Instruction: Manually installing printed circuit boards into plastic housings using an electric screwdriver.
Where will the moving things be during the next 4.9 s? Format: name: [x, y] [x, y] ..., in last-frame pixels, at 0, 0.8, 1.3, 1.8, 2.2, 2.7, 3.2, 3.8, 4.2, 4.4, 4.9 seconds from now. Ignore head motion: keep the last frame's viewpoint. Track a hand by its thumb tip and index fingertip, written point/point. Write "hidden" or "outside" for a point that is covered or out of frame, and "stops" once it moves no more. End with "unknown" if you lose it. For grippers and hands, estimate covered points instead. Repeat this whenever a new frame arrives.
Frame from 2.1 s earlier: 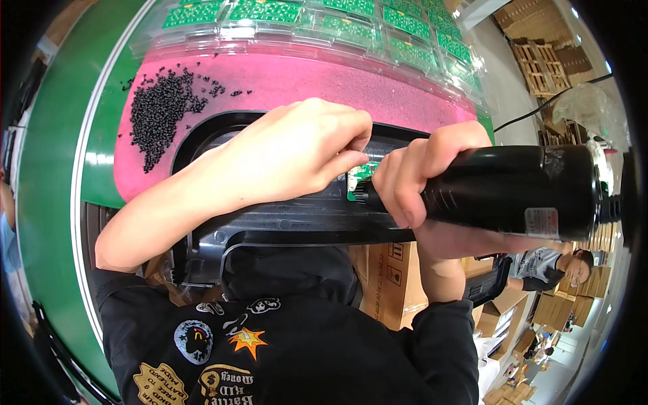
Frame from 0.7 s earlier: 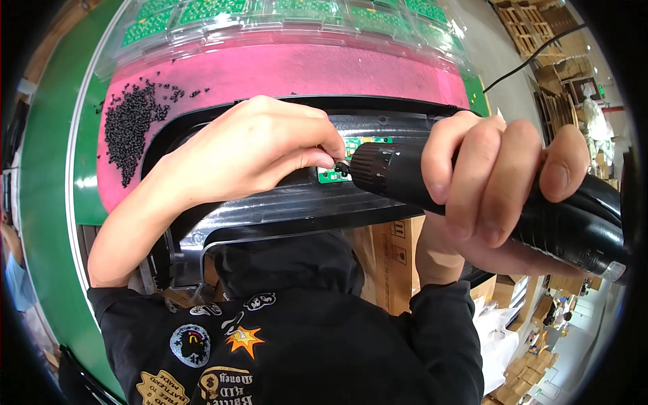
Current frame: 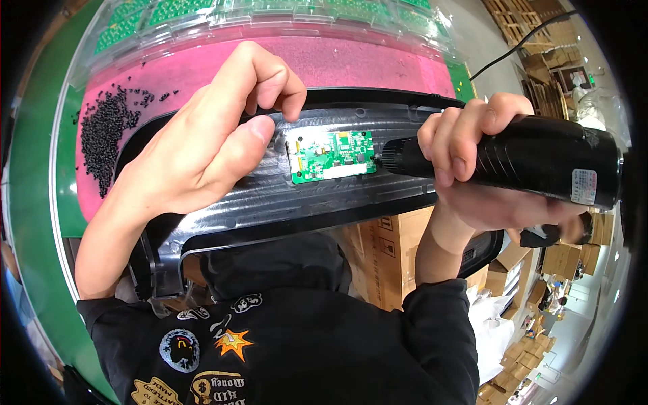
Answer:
black electric screwdriver: [501, 157] [461, 88] [401, 65] stops
black plastic housing with circuit board: [299, 182] [299, 182] [292, 186] hidden [19, 255] hidden hidden hidden hidden hidden hidden
black plastic housing: [482, 253] [482, 253] [467, 254] [463, 254] [464, 253] [467, 245] [382, 178] [296, 173] [299, 174] [295, 170] [289, 157]
left hand: [276, 129]/[259, 103] [111, 182]/[107, 207] [133, 283]/[164, 224] [42, 307]/[31, 260] [29, 265]/[29, 236] [38, 186]/[50, 171] [186, 206]/[200, 176] [112, 186]/[129, 212] [128, 214]/[122, 194] [123, 198]/[109, 190] [124, 185]/[108, 196]
right hand: [593, 212]/[499, 108] [522, 60]/[474, 39] [566, 169]/[567, 133] [468, 233]/[476, 254] [463, 245]/[470, 257] [469, 234]/[469, 238] [462, 243]/[467, 232] [276, 81]/[277, 70] [335, 68]/[335, 63] [326, 59]/[322, 50] [180, 8]/outside

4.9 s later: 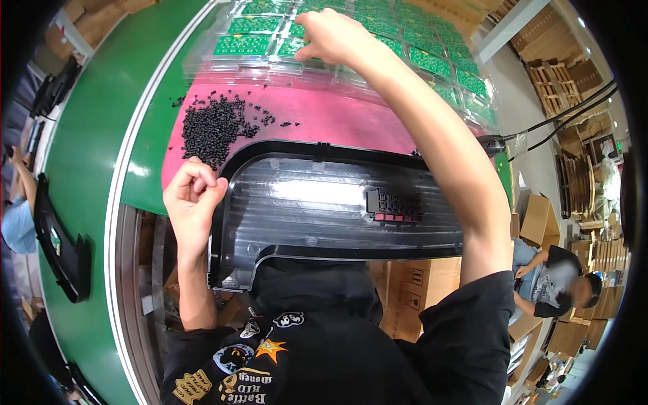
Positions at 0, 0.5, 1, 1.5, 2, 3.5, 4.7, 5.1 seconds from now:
black electric screwdriver: [486, 145] [486, 145] [486, 145] [486, 145] [486, 145] [517, 161] [510, 167] [505, 159]
green circuit board: [297, 47] [322, 82] [442, 158] [403, 188] [397, 187] [393, 193] stops
left hand: [226, 182]/[210, 185] [220, 164]/[210, 142] [380, 180]/[405, 132] [366, 199]/[382, 165] [359, 201]/[373, 167] [372, 159]/[374, 149] [366, 182]/[353, 171] [357, 204]/[360, 188]
right hand: [302, 50]/[301, 29] [332, 67]/outside [465, 184]/[475, 126] [422, 208]/[430, 175] [416, 210]/[425, 177] [602, 180]/[568, 118] [545, 169]/[495, 136] [536, 157]/[485, 130]

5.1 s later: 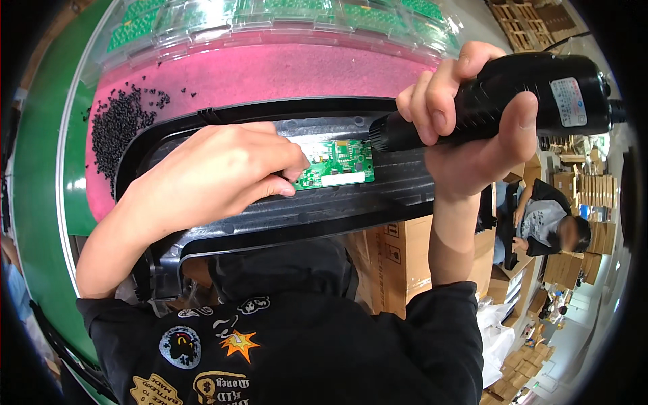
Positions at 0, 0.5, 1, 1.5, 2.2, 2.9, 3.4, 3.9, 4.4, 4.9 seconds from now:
black electric screwdriver: [491, 104] [485, 132] [440, 164] [429, 130] [419, 81] [419, 218] [413, 268] [438, 203] [367, 174] [396, 215]
left hand: [282, 191]/[281, 170] [285, 187]/[278, 170] [297, 169]/[292, 143] [255, 150]/[273, 137] [266, 101]/[260, 98] [285, 158]/[279, 140] [287, 165]/[278, 144] [285, 154]/[277, 143] [283, 149]/[275, 133] [292, 182]/[286, 158]
right hand: [550, 108]/[455, 60] [583, 205]/[498, 74] unknown

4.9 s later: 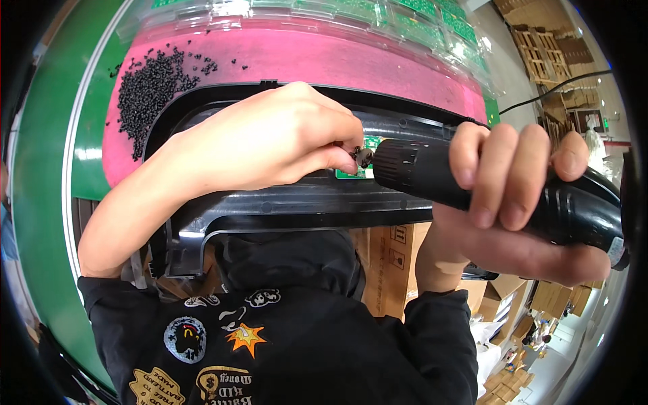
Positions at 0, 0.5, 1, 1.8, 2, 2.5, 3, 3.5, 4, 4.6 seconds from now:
black electric screwdriver: [496, 187] [534, 177] [521, 165] [527, 145] [499, 117] [450, 90] stops
black plastic housing: [314, 187] [314, 187] [314, 187] [314, 187] [314, 187] [352, 166] [78, 86] [25, 226] [20, 238] [20, 238]
green circuit board: [362, 160] [362, 160] [362, 160] [362, 160] [362, 160] [358, 143] [88, 74] [19, 219] [14, 240] [14, 240]
black plastic housing: hidden [492, 263] [492, 263] [492, 263] [492, 263] [492, 263] [469, 248] [461, 267] [474, 267] [387, 185]
left hand: [341, 169]/[339, 145] [320, 174]/[340, 124] [316, 176]/[338, 129] [295, 147]/[298, 111] [165, 118]/[142, 141] [142, 221]/[203, 201] [67, 286]/[70, 236] [39, 246]/[41, 213] [56, 176]/[62, 145] [183, 156]/[186, 111]
right hand: [588, 319]/[578, 167] [586, 254]/[543, 141] [575, 231]/[514, 126] [573, 171]/[495, 105] [542, 85]/[514, 83] [561, 187]/[560, 167] [443, 247]/[447, 250] [450, 257]/[443, 266] [466, 250]/[463, 252] [474, 248]/[479, 243]

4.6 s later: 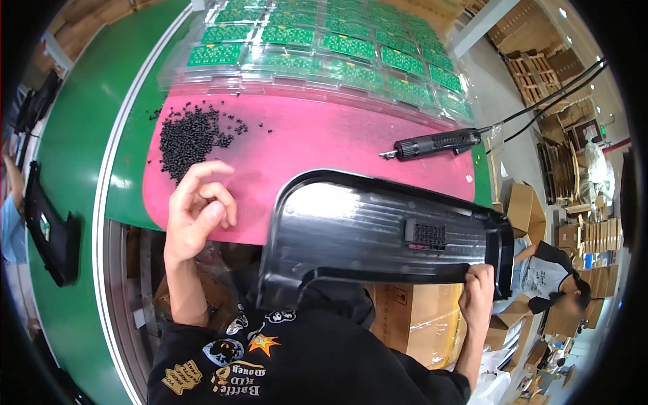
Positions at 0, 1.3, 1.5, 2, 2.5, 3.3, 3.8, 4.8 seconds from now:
black electric screwdriver: [435, 144] [435, 144] [435, 144] [435, 144] [435, 144] [426, 134] [430, 101] [461, 248]
black plastic housing: [390, 231] [319, 207] stops
green circuit board: hidden [375, 135] [413, 151] [356, 191] [355, 187] [334, 195] stops
left hand: [224, 203]/[227, 167] [291, 179]/[281, 112] [345, 181]/[348, 122] [315, 208]/[325, 173] [319, 208]/[329, 165] [240, 116]/[252, 108] [245, 118]/[256, 116] [322, 203]/[341, 188]
right hand: [469, 281]/[472, 275] [353, 156]/[394, 58] [415, 167]/[436, 102] [378, 213]/[386, 177] [380, 211]/[389, 173] [458, 134]/[460, 117] [441, 76]/[449, 55] [541, 354]/[544, 266]

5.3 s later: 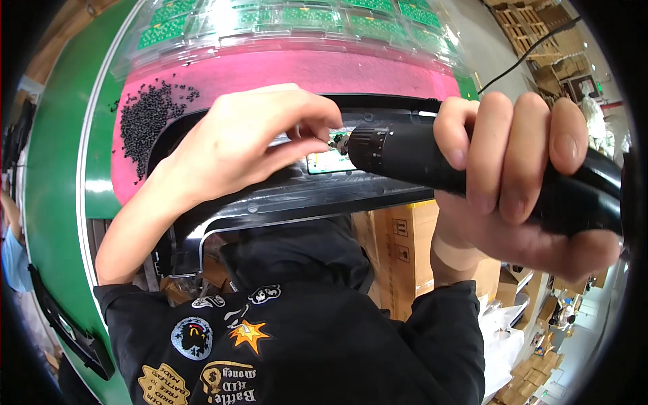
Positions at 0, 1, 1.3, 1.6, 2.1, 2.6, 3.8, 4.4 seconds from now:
black electric screwdriver: [486, 170] [451, 60] [452, 61] [439, 99] [424, 110] [420, 79] [408, 83] [422, 115]
left hand: [311, 145]/[327, 123] [275, 146]/[308, 141] [271, 146]/[306, 140] [304, 147]/[323, 115] [301, 136]/[313, 106] [280, 104]/[280, 103] [290, 132]/[284, 114] [294, 135]/[299, 119]
right hand: [583, 300]/[571, 159] [444, 30]/[403, 39] [437, 30]/[392, 37] [581, 112]/[492, 52] [601, 196]/[548, 87] [601, 146]/[429, 32] [584, 137]/[462, 31] [606, 244]/[516, 63]

